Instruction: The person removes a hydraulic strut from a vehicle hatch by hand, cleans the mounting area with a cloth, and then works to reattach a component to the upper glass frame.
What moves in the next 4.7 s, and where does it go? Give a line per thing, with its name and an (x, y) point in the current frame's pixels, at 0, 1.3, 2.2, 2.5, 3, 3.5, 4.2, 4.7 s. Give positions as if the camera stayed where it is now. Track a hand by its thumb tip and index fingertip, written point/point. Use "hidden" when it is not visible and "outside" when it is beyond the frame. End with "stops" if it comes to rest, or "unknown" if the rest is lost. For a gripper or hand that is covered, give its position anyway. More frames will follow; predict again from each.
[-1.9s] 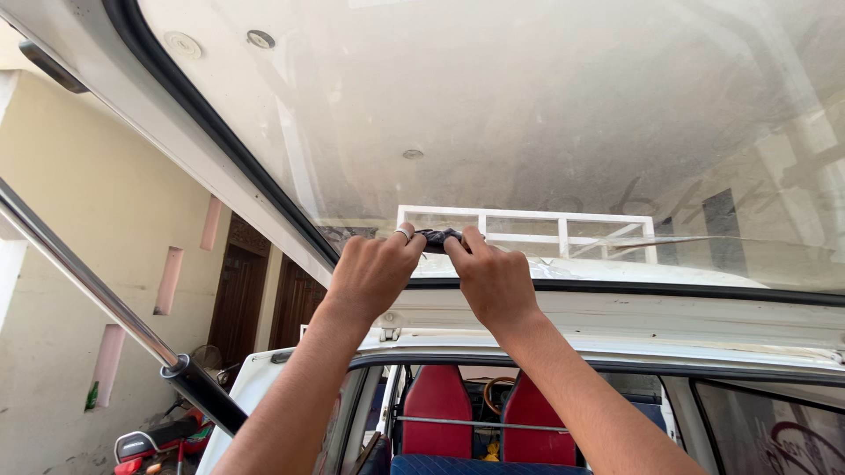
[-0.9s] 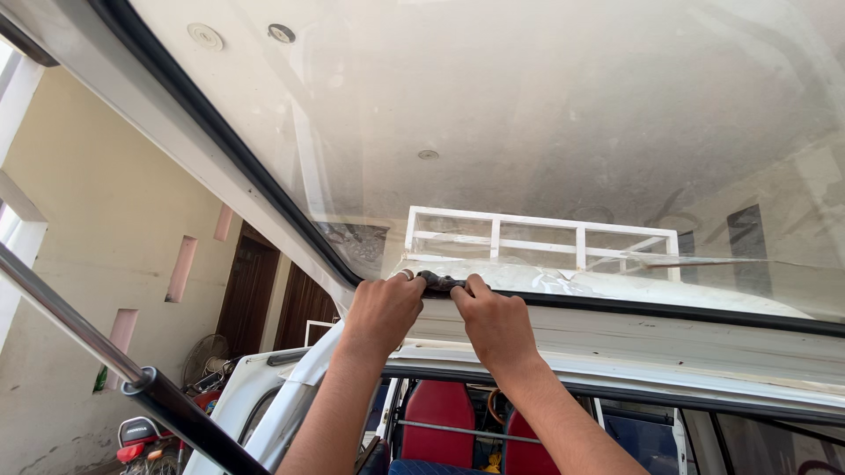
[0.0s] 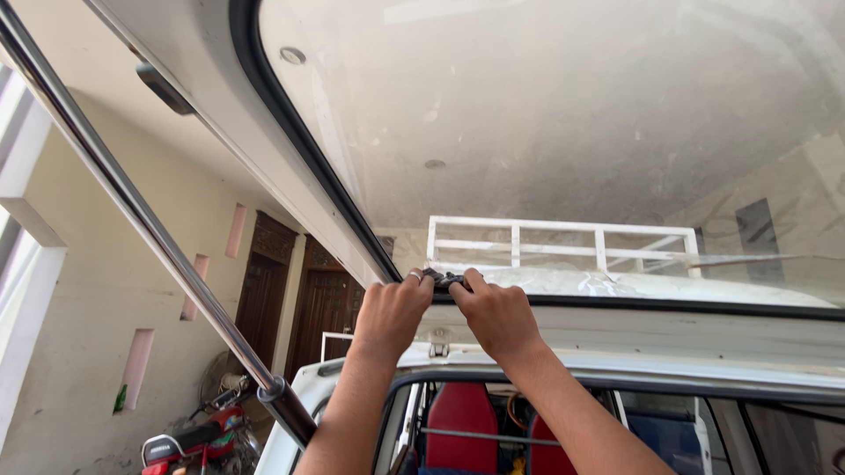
dark patterned cloth: (445, 280) (468, 269) (565, 226) (564, 260) (615, 208) (599, 249) (670, 194) (672, 221)
left hand: (407, 297)/(413, 292) (435, 281)/(440, 266) (532, 233)/(527, 232) (533, 266)/(534, 263) (571, 215)/(566, 221) (559, 254)/(558, 259) (624, 209)/(616, 209) (624, 232)/(615, 241)
right hand: (474, 297)/(469, 301) (492, 274)/(490, 281) (604, 227)/(605, 237) (592, 267)/(593, 274) (651, 216)/(647, 223) (634, 257)/(629, 262) (713, 198)/(717, 206) (725, 226)/(726, 236)

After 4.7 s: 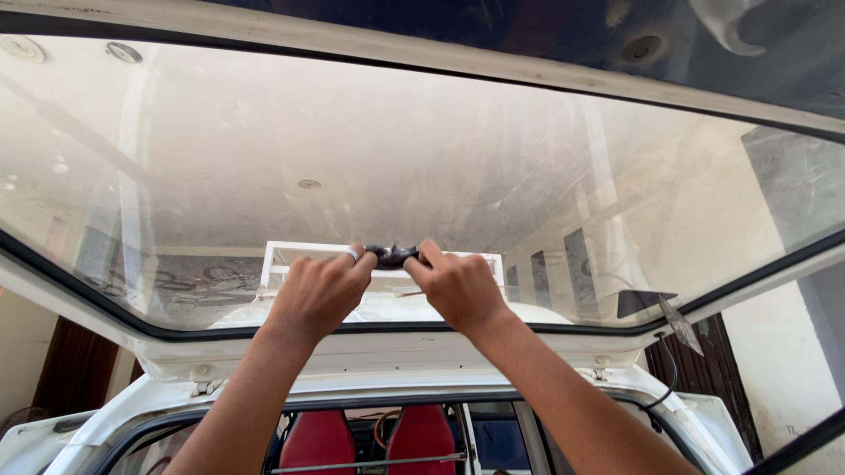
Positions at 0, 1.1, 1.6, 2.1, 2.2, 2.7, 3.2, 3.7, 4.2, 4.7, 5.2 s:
dark patterned cloth: (392, 256) (441, 243) (450, 281) (490, 248) (498, 240) (501, 253) (501, 291) (551, 244) (548, 251) (547, 276) (569, 257)
left hand: (358, 265)/(351, 273) (403, 250)/(402, 259) (413, 290)/(413, 294) (450, 256)/(449, 260) (457, 250)/(458, 250) (457, 265)/(462, 265) (460, 304)/(464, 303) (507, 252)/(510, 252) (510, 256)/(512, 258) (506, 293)/(511, 291) (530, 265)/(533, 266)
right hand: (426, 260)/(427, 268) (479, 248)/(470, 249) (490, 287)/(477, 286) (525, 255)/(509, 247) (534, 249)/(518, 241) (538, 255)/(525, 254) (536, 295)/(527, 290) (587, 248)/(576, 243) (583, 262)/(572, 261) (584, 278)/(572, 273) (608, 271)/(602, 267)

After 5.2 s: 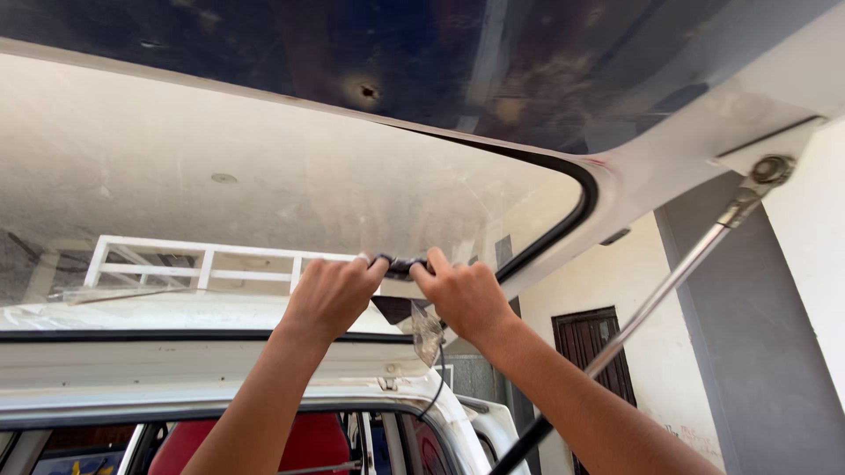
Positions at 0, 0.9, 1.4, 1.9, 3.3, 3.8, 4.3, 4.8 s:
dark patterned cloth: (400, 267) (427, 279) (429, 299) (429, 241) (406, 244) (388, 229) (388, 243) (388, 234)
left hand: (360, 274)/(364, 275) (411, 292)/(414, 297) (399, 315)/(407, 316) (405, 246)/(410, 246) (377, 250)/(377, 249) (348, 230)/(351, 224) (356, 247)/(353, 251) (351, 239)/(347, 241)
right hand: (437, 283)/(430, 278) (458, 298)/(452, 300) (460, 323)/(452, 316) (463, 273)/(454, 267) (444, 264)/(434, 253) (433, 248)/(422, 222) (432, 269)/(422, 263) (431, 257)/(421, 248)

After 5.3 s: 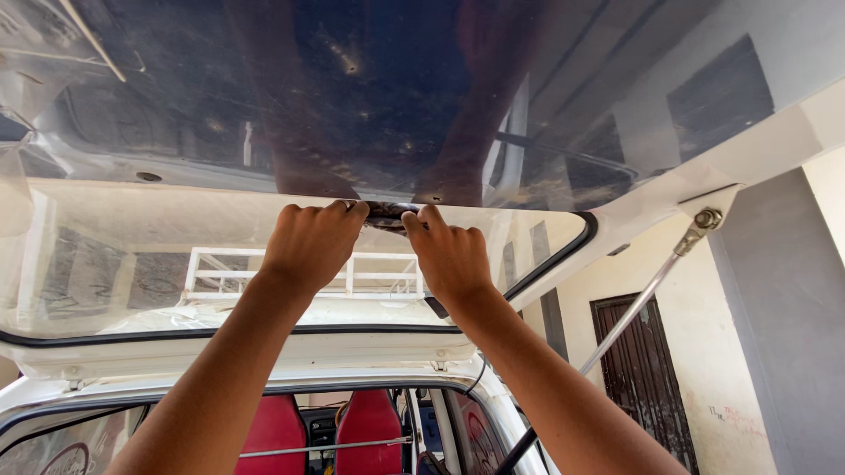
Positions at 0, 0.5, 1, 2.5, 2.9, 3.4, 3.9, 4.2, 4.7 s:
dark patterned cloth: (387, 215) (394, 220) (381, 238) (324, 240) (285, 192) (274, 205) (276, 221) (280, 223) (246, 204)
left hand: (348, 225)/(347, 218) (358, 221)/(356, 228) (348, 240)/(343, 247) (280, 251)/(278, 255) (233, 195)/(240, 178) (225, 211)/(228, 210) (231, 225)/(233, 226) (236, 233)/(242, 231) (201, 212)/(214, 187)
right hand: (427, 235)/(417, 216) (429, 232)/(426, 233) (417, 253)/(420, 252) (364, 256)/(361, 251) (339, 206)/(326, 195) (320, 217)/(309, 207) (316, 231)/(314, 232) (323, 235)/(320, 238) (306, 210)/(279, 176)

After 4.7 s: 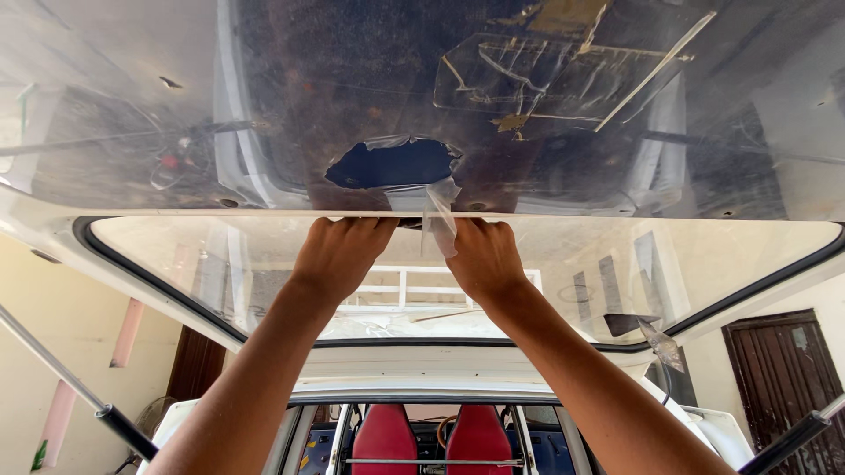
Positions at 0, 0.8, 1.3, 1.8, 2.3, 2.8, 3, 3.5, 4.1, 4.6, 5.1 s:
dark patterned cloth: (411, 223) (396, 234) (294, 243) (203, 257) (126, 235) (107, 183) (137, 184) (301, 188) (530, 195) (526, 178) (584, 181)
left hand: (371, 229)/(386, 207) (364, 240)/(368, 237) (269, 248)/(272, 249) (174, 268)/(179, 268) (112, 242)/(116, 239) (114, 194)/(124, 197) (138, 195)/(145, 196) (284, 180)/(291, 186) (508, 190)/(499, 214) (516, 188)/(507, 185) (565, 188)/(559, 191)
right hand: (461, 230)/(443, 198) (427, 250)/(425, 248) (306, 257)/(309, 251) (232, 280)/(216, 273) (167, 250)/(166, 256) (142, 197)/(119, 179) (174, 192)/(156, 174) (329, 198)/(323, 173) (581, 221)/(563, 195) (583, 207)/(550, 165) (629, 207)/(605, 177)

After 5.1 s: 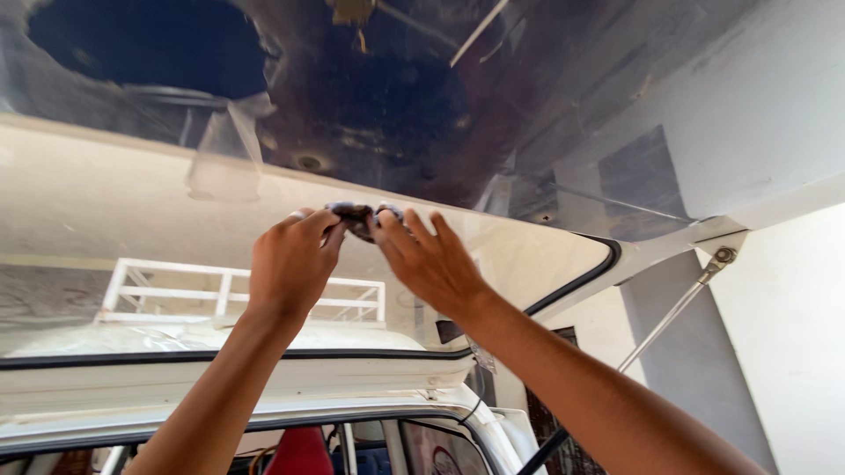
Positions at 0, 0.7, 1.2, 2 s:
dark patterned cloth: (359, 219) (515, 233) (568, 269) (515, 330)
left hand: (338, 225)/(333, 227) (496, 235)/(492, 240) (558, 276)/(554, 278) (499, 333)/(498, 329)
right hand: (402, 247)/(379, 218) (569, 259)/(535, 228) (588, 271)/(585, 262) (536, 333)/(534, 331)

